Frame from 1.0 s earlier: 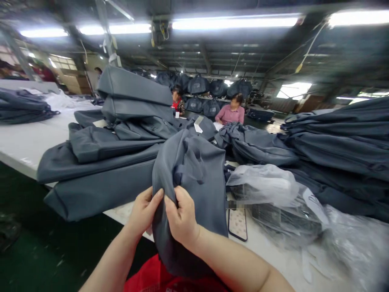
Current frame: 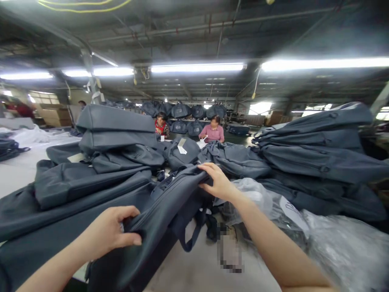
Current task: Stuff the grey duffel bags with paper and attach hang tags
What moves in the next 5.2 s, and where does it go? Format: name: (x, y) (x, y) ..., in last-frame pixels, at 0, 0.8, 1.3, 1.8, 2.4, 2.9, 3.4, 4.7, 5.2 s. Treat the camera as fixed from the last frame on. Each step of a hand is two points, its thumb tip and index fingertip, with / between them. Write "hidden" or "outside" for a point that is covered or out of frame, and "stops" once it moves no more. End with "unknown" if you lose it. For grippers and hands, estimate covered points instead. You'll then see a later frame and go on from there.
grey duffel bag: (155, 227) (159, 225) (162, 229) (157, 221) (164, 227) (156, 229) (147, 244) hidden hidden
crumpled white tissue: hidden hidden hidden hidden hidden (79, 235) (109, 249) hidden hidden
left hand: (143, 226)/(139, 220) (204, 173)/(199, 176) (196, 172)/(192, 174) (100, 273)/(108, 261) (140, 225)/(137, 230) (108, 202)/(106, 205) (113, 227)/(123, 213) unknown
right hand: (202, 182)/(201, 167) (202, 181)/(205, 183) (202, 180)/(205, 182) (191, 187)/(186, 182) (167, 258)/(160, 245) (153, 244)/(173, 254) (112, 230)/(120, 240) (186, 175)/(186, 181) (215, 234)/(212, 223)

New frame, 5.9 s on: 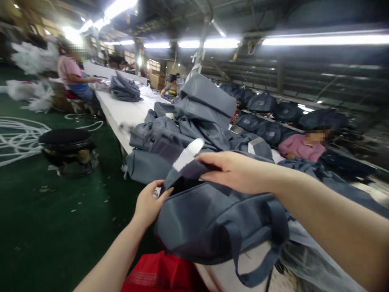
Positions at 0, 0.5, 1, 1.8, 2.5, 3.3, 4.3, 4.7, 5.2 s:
grey duffel bag: (216, 219) (223, 211) (229, 224) (223, 218) (223, 218) (224, 220) (217, 214) (219, 212) (214, 214)
folded grey shoulder strap: (179, 158) (166, 206) (161, 217) (164, 193) hidden hidden hidden hidden hidden
crumpled white tissue: (157, 192) (139, 225) (142, 222) (147, 217) (137, 233) (142, 230) hidden hidden hidden
left hand: (170, 188)/(168, 184) (149, 224)/(154, 200) (155, 215)/(160, 215) (159, 209)/(162, 207) (142, 203)/(147, 217) (152, 217)/(152, 219) (203, 162)/(198, 155) (274, 182)/(266, 180) (270, 182)/(264, 179)
right hand: (206, 180)/(189, 174) (185, 196)/(179, 201) (176, 214)/(179, 218) (161, 197)/(159, 201) (156, 211)/(165, 212) (169, 213)/(177, 213) (276, 210)/(270, 186) (266, 198)/(269, 184) (271, 196)/(274, 191)

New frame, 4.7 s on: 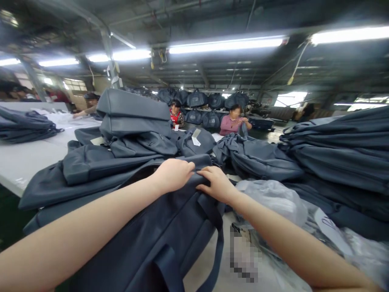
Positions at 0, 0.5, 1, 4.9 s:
grey duffel bag: (155, 231) (153, 236) (168, 204) (151, 208)
left hand: (193, 172)/(190, 172) (196, 171)/(194, 170) (84, 222)/(78, 230) unknown
right hand: (198, 187)/(197, 174) (200, 183)/(202, 178) (206, 157)/(211, 158) (276, 174)/(267, 168)

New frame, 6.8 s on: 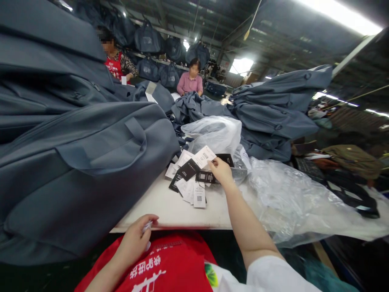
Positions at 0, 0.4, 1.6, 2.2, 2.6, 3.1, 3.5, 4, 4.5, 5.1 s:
crumpled white tissue: (147, 229) (146, 233) hidden hidden hidden hidden hidden (117, 233) (127, 230) (132, 235)
bunch of black and white hang tags: (191, 177) (187, 191) (180, 188) stops
black hang tag set with string: hidden (178, 189) (169, 185) (170, 192) (175, 223) (169, 227) (155, 238) (143, 228) (149, 222) (154, 223)
left hand: (148, 229)/(157, 220) (146, 234)/(156, 225) (165, 195)/(157, 178) (160, 199)/(162, 185) (167, 221)/(172, 220) (166, 226)/(168, 228) (154, 230)/(157, 227) (138, 224)/(147, 216) (145, 216)/(148, 218) (150, 218)/(151, 206)
right hand: (210, 163)/(211, 160) (193, 188)/(193, 187) (172, 173)/(175, 177) (174, 177)/(177, 182) (179, 188)/(181, 189) (174, 175)/(177, 179) (175, 213)/(158, 209) (161, 209)/(161, 208) (156, 205)/(152, 202) (159, 183)/(157, 183)

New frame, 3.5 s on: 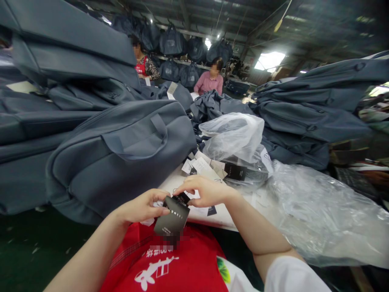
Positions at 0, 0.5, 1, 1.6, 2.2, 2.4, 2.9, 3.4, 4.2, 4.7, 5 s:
crumpled white tissue: hidden (141, 209) (148, 209) (152, 214) (149, 217) (139, 221) (154, 202) (134, 188) (132, 212) (18, 250) outside
black hang tag set with string: (171, 219) (162, 210) (167, 206) (171, 207) (171, 203) (166, 201) (164, 190) (149, 179) (138, 193) (59, 223) outside
left hand: (171, 212)/(173, 211) (158, 205)/(165, 200) (164, 200)/(166, 203) (167, 202)/(168, 193) (169, 197)/(168, 200) (163, 198)/(161, 204) (157, 177)/(159, 180) (146, 179)/(140, 168) (136, 191)/(138, 183) (60, 185)/(73, 201) (29, 112)/(8, 133)
right hand: (190, 202)/(175, 195) (178, 197)/(178, 196) (174, 192)/(170, 189) (178, 172)/(176, 172) (171, 172)/(157, 165) (165, 178)/(156, 161) (161, 182)/(158, 186) (154, 162)/(139, 152) (144, 154)/(122, 159) (101, 179)/(99, 175) (116, 123)/(115, 117)

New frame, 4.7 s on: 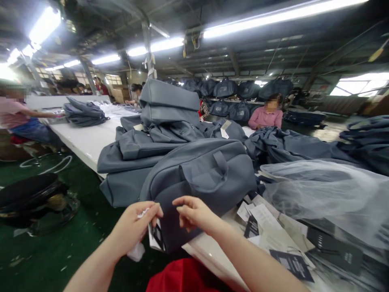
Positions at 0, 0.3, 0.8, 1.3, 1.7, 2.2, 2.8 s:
grey duffel bag: (198, 185) (198, 185) (198, 178) (198, 184) (201, 181) (205, 189) (208, 189)
crumpled white tissue: (137, 246) (128, 166) (159, 156) (165, 168) (155, 168) (163, 188) (164, 195)
black hang tag set with string: (156, 234) (139, 173) (164, 160) (163, 173) (169, 179) (175, 194) (200, 197)
left hand: (163, 203)/(162, 217) (161, 151)/(149, 161) (183, 151)/(176, 156) (188, 161)/(184, 161) (182, 162)/(180, 164) (180, 171)/(181, 175) (189, 176)/(187, 182)
right hand: (179, 203)/(175, 198) (192, 158)/(190, 152) (180, 153)/(178, 156) (191, 156)/(191, 159) (197, 176)/(198, 182) (196, 201)/(187, 182) (173, 236)/(176, 201)

